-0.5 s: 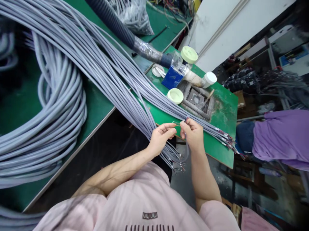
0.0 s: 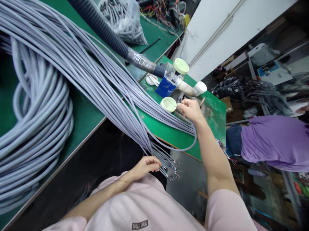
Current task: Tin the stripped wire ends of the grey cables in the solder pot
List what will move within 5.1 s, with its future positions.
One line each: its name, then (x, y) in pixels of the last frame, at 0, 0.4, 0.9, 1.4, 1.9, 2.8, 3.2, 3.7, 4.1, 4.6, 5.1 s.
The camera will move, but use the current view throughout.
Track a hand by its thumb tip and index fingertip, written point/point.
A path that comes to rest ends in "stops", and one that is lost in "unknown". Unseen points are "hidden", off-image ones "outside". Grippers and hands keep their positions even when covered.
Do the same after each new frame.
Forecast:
grey cable with stripped ends: (173, 149) (171, 146) (172, 145) (174, 138) (173, 138) (181, 130) (178, 128) (174, 125) stops
grey cable with stripped ends: hidden hidden hidden hidden hidden hidden (168, 161) (183, 170) (157, 181) (152, 190) (153, 187)
left hand: (160, 167)/(161, 167) (154, 164)/(151, 166) (152, 161)/(144, 166) (152, 160)/(142, 164) (152, 159)/(142, 163) (177, 152)/(174, 153) (182, 131)/(180, 130) (179, 160)/(182, 154) (178, 162)/(175, 160) (181, 161)/(175, 156) (181, 153)/(176, 149)
right hand: (177, 105)/(183, 109) (173, 102)/(174, 106) (177, 101)/(181, 105) (195, 105)/(198, 108) (191, 106)/(195, 109) (200, 176)/(200, 176) (178, 169)/(172, 164) (225, 168)/(217, 162) (171, 178)/(165, 182) (173, 171)/(167, 171) (170, 169)/(165, 168)

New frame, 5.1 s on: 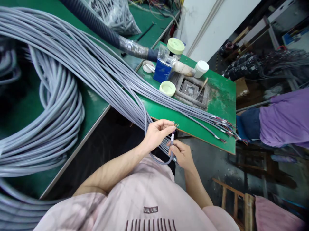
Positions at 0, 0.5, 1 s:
grey cable with stripped ends: (154, 159) (156, 158) (163, 157)
left hand: (177, 127)/(174, 126) (176, 129)/(173, 127) (177, 139)/(175, 142)
right hand: (171, 145)/(166, 146) (169, 145)/(166, 146) (178, 139)/(170, 133)

